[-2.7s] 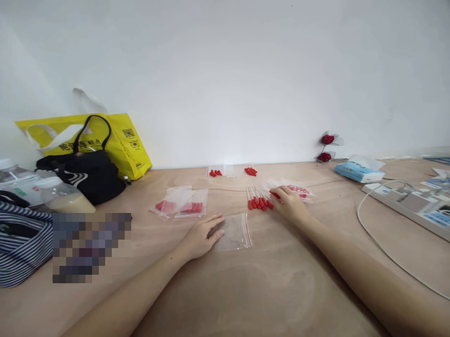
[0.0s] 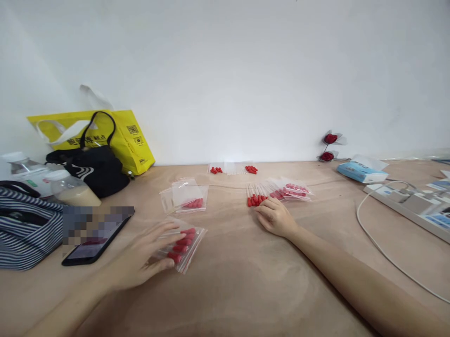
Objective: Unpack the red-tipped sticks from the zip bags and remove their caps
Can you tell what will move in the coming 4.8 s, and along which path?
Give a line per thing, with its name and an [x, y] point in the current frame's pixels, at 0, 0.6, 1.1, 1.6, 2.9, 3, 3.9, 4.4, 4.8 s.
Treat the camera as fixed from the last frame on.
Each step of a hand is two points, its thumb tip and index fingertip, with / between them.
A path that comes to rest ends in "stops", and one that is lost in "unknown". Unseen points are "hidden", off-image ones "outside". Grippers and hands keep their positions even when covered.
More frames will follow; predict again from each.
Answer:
clear zip bag: [179, 247] [228, 233] [226, 243] [227, 243] [226, 242] [226, 243] [223, 247] [229, 235] [229, 235]
left hand: [174, 262]/[186, 238] [240, 231]/[241, 221] [241, 222]/[249, 221] [240, 223]/[247, 223] [240, 224]/[244, 228] [240, 226]/[243, 230] [242, 231]/[239, 237] [231, 252]/[237, 225] [229, 246]/[239, 225]
right hand: [259, 213]/[254, 213] [248, 227]/[246, 228] [253, 228]/[250, 230] [250, 230]/[248, 231] [252, 228]/[251, 232] [250, 229]/[250, 232] [244, 231]/[248, 240] [254, 239]/[246, 236] [245, 235]/[240, 231]

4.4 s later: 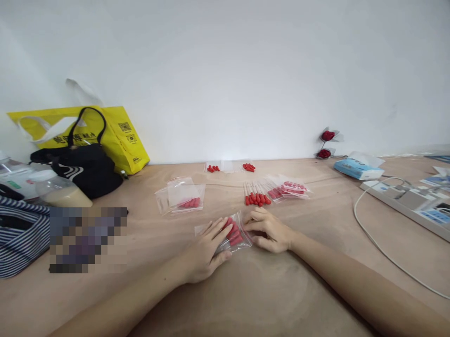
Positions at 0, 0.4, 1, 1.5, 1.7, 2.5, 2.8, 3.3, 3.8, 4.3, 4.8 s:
bunch of red-tipped sticks: hidden hidden [233, 232] [233, 233] [243, 226] [268, 189] [240, 190] [240, 191] [239, 192] [238, 195] [238, 195]
left hand: [230, 252]/[235, 224] [227, 246]/[237, 224] [226, 244]/[234, 224] [225, 246]/[233, 227] [224, 246]/[232, 226] [216, 244]/[227, 225] [216, 244]/[226, 225] [216, 243]/[226, 224] [217, 244]/[226, 225] [216, 243]/[226, 222] [219, 241]/[227, 220]
right hand: [252, 238]/[244, 235] [243, 234]/[239, 230] [241, 247]/[239, 232] [241, 247]/[240, 236] [251, 234]/[252, 223] [270, 189]/[272, 189] [241, 196]/[237, 195] [234, 201]/[235, 201] [234, 204]/[235, 206] [245, 207]/[241, 207] [236, 231]/[228, 226]

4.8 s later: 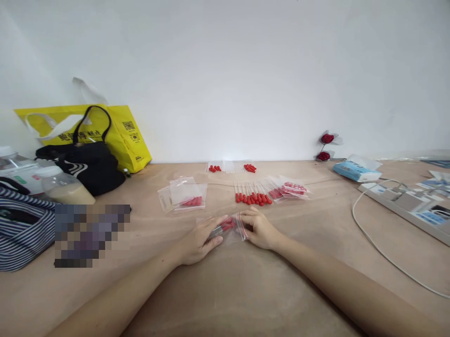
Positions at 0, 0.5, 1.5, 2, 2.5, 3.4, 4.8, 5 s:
clear zip bag: [225, 229] [224, 232] [225, 230] [225, 229] [211, 220] [154, 200] stops
clear zip bag: [190, 200] [190, 200] [190, 200] [190, 200] [190, 200] [193, 200] [229, 234] [230, 233]
bunch of red-tipped sticks: [226, 226] [231, 231] [251, 191] [250, 191] [250, 195] stops
right hand: [237, 229]/[230, 225] [232, 239]/[233, 231] [249, 196]/[243, 195] [249, 203]/[244, 198] [253, 215]/[249, 215] [205, 207]/[205, 211] [250, 236]/[254, 234] [251, 238]/[252, 238]

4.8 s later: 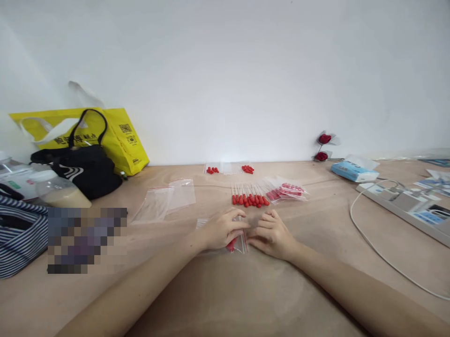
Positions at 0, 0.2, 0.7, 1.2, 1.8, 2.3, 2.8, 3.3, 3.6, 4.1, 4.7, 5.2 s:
left hand: [241, 231]/[249, 231] [242, 232]/[246, 234] [241, 232]/[243, 234] [240, 231]/[246, 230] [236, 228]/[240, 232] [235, 227]/[240, 231] [239, 232]/[238, 236] [231, 224]/[238, 223] [225, 249]/[232, 225] [223, 239]/[228, 221] stops
right hand: [247, 238]/[251, 237] [248, 240]/[249, 241] [249, 241]/[251, 245] [248, 242]/[250, 244] [247, 239]/[246, 239] [245, 233]/[245, 239] [243, 235]/[245, 239] [248, 230]/[252, 236] [252, 235]/[244, 237] [237, 249]/[236, 229] [234, 246]/[236, 234] [241, 237]/[237, 232]

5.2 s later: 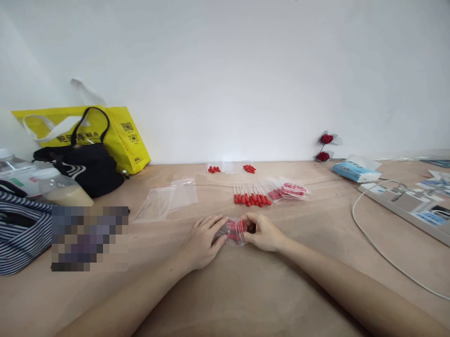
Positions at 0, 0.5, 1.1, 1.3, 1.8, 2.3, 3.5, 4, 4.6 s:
clear zip bag: [226, 232] [227, 232] [226, 231] [223, 229] [223, 229] [216, 227] [221, 236] stops
bunch of red-tipped sticks: [236, 227] [241, 227] [249, 228] [255, 225] [271, 189] [230, 189] [231, 195] stops
bunch of red-tipped sticks: hidden hidden [226, 229] [226, 229] [226, 229] [226, 229] [226, 229] [234, 230] [245, 231]
left hand: [225, 236]/[228, 219] [226, 236]/[228, 221] [224, 236]/[227, 220] [220, 234]/[223, 219] [220, 234]/[222, 219] [213, 235]/[214, 217] [218, 242]/[222, 222] [219, 241]/[221, 222] [220, 252]/[222, 223]
right hand: [244, 237]/[239, 231] [244, 238]/[239, 226] [254, 236]/[250, 223] [260, 232]/[256, 220] [275, 191]/[276, 189] [228, 195]/[225, 195] [231, 251]/[227, 229] [239, 233]/[234, 230] [253, 237]/[245, 232]

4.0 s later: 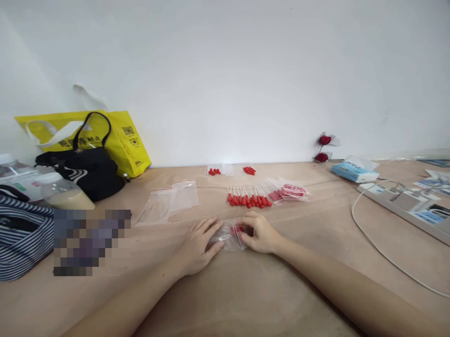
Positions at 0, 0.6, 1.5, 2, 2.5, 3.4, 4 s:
clear zip bag: [224, 238] [226, 238] [197, 224] [164, 209] [163, 216] stops
bunch of red-tipped sticks: [236, 231] [246, 232] [272, 217] [247, 191] [241, 195] hidden hidden
left hand: [221, 242]/[223, 223] [222, 253]/[223, 225] [191, 215]/[188, 216] [177, 204]/[170, 195] [232, 207]/[230, 189] [239, 208]/[243, 196] [234, 210]/[232, 192]
right hand: [241, 234]/[235, 231] [254, 238]/[246, 234] [275, 221]/[274, 216] [246, 192]/[242, 190] [235, 197]/[235, 192] [286, 195]/[287, 187] [294, 193]/[295, 194]

